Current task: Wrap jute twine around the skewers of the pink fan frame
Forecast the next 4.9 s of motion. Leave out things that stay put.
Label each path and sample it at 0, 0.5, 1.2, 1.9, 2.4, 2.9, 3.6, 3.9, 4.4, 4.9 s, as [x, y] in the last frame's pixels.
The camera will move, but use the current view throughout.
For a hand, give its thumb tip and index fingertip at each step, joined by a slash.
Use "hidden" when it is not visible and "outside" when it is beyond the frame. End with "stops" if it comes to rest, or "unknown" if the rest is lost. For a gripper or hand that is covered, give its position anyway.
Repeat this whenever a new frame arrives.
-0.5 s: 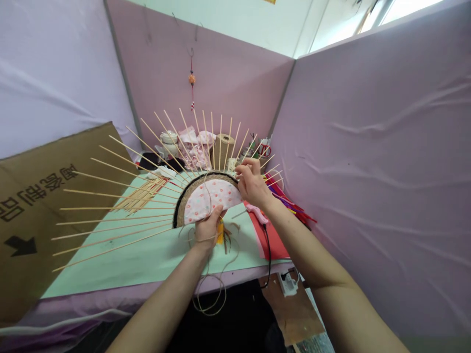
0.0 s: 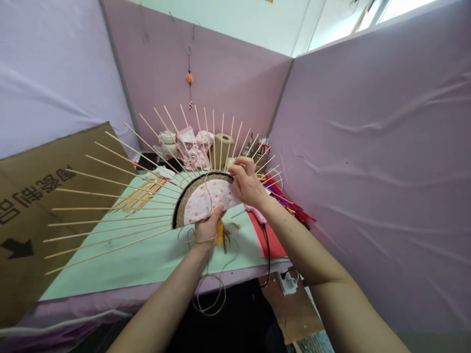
pink fan frame with skewers: [208, 197] [207, 194] [206, 191] [215, 186] [220, 187] [210, 181] [206, 180] [202, 179] [201, 181] [208, 189]
pink hot glue gun: [256, 213] [256, 213] [256, 213] [256, 213] [256, 213] [256, 213] [256, 213] [256, 204] [266, 196] [279, 199]
length of jute twine: hidden hidden [208, 250] [212, 244] [209, 243] [207, 242] stops
right hand: [254, 174]/[244, 169] [267, 168]/[262, 161] [281, 185]/[280, 179] [251, 190]/[251, 183] [256, 191]/[254, 186] [228, 191]/[232, 191] [254, 193]/[249, 198] [269, 207]/[276, 203] [278, 196]/[275, 202] [294, 207]/[276, 206]

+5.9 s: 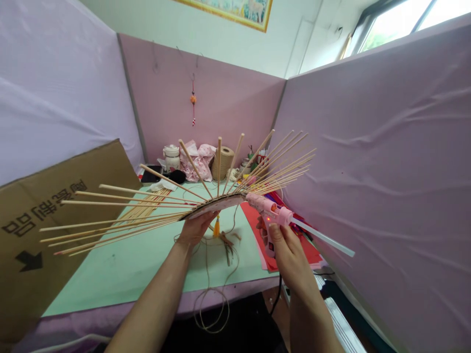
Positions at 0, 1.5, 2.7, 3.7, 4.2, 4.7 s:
pink hot glue gun: [271, 212] [272, 211] [269, 211] [266, 213] [264, 214] [262, 217]
right hand: [286, 220]/[274, 224] [287, 219]/[277, 229] [283, 222]/[274, 229] [281, 224]/[272, 225] [278, 225]/[269, 222] [276, 227]/[268, 231]

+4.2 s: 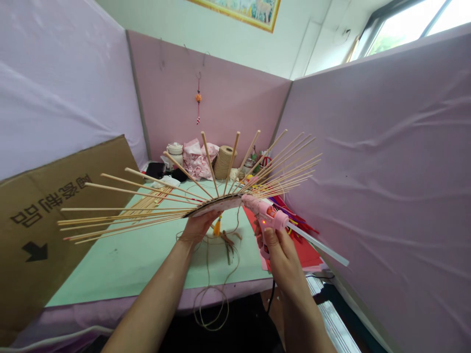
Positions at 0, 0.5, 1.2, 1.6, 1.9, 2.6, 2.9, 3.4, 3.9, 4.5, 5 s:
pink fan frame with skewers: [216, 204] [216, 204] [217, 205] [217, 204] [218, 205] [202, 191] [203, 191] [203, 191] [209, 194] [214, 197] [216, 196]
pink hot glue gun: [267, 214] [265, 216] [262, 216] [260, 217] [257, 217] [264, 209] [258, 216] [257, 221] stops
length of jute twine: [207, 255] [207, 255] [208, 256] [208, 256] [208, 256] [204, 257] [206, 257] [205, 257] [179, 229] [176, 230] [176, 237]
left hand: [233, 209]/[230, 201] [233, 210]/[230, 201] [234, 209]/[231, 200] [234, 209]/[231, 201] [234, 209]/[231, 201] [214, 196]/[208, 196] [214, 196]/[209, 198] [215, 196]/[213, 195] [219, 198]/[217, 197] [224, 200]/[223, 201] [222, 199]/[221, 200]
right hand: [281, 225]/[271, 222] [279, 226]/[269, 230] [276, 228]/[267, 231] [275, 229]/[264, 226] [271, 229]/[262, 228] [279, 210]/[284, 210] [269, 212]/[279, 208] [223, 193]/[223, 197] [184, 164]/[189, 166] [172, 164]/[179, 166] [236, 160]/[227, 160]

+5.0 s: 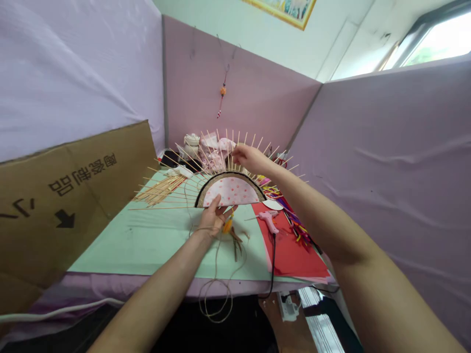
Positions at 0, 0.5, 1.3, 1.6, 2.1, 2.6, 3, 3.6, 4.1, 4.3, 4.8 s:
left hand: [236, 193]/[235, 194] [238, 194]/[237, 193] [240, 195]/[237, 194] [240, 195]/[237, 195] [241, 195]/[239, 195] [241, 196]/[240, 196] [243, 197]/[241, 197] stops
right hand: [255, 156]/[246, 155] [262, 170]/[250, 168] [263, 169]/[253, 162] [265, 166]/[255, 158] [262, 166]/[252, 162] [260, 168]/[251, 164] [259, 167]/[251, 165] stops

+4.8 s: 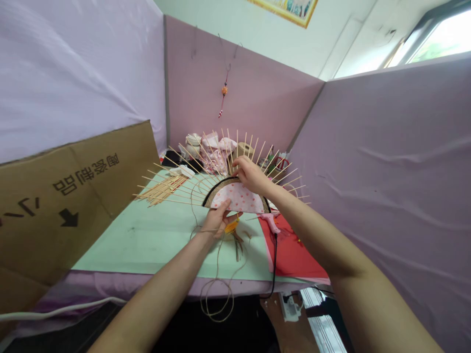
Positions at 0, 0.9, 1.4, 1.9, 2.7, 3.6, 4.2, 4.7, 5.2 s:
pink fan frame with skewers: [236, 196] [233, 192] [233, 191] [234, 190] [231, 186] [221, 180] [218, 178] [219, 182] [229, 193]
pink hot glue gun: [270, 221] [270, 221] [270, 221] [270, 221] [270, 221] [270, 221] [266, 213] [287, 209] [272, 204]
length of jute twine: [197, 225] [196, 222] [195, 220] [196, 219] [195, 218] [215, 233] [213, 234] [214, 239] [216, 245]
left hand: [247, 198]/[245, 196] [244, 196]/[239, 195] [244, 196]/[239, 193] [242, 195]/[238, 193] [241, 194]/[238, 194] [229, 188]/[225, 187] [228, 187]/[222, 185] [232, 189]/[225, 186] [246, 201]/[239, 192]
right hand: [258, 168]/[249, 166] [269, 172]/[258, 165] [270, 171]/[259, 165] [274, 166]/[265, 158] [271, 172]/[260, 163] [282, 198]/[280, 188] [282, 217]/[290, 216] [303, 208]/[294, 211] [288, 211]/[272, 212]

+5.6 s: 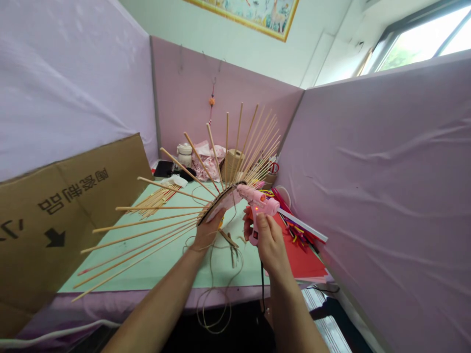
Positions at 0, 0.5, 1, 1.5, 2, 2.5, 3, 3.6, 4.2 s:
right hand: [275, 209]/[261, 216] [276, 209]/[260, 213] [276, 209]/[260, 214] [274, 208]/[259, 212] [274, 209]/[260, 214] [273, 210]/[260, 217] [271, 212]/[258, 219] [269, 215]/[256, 221] [268, 216]/[254, 223]

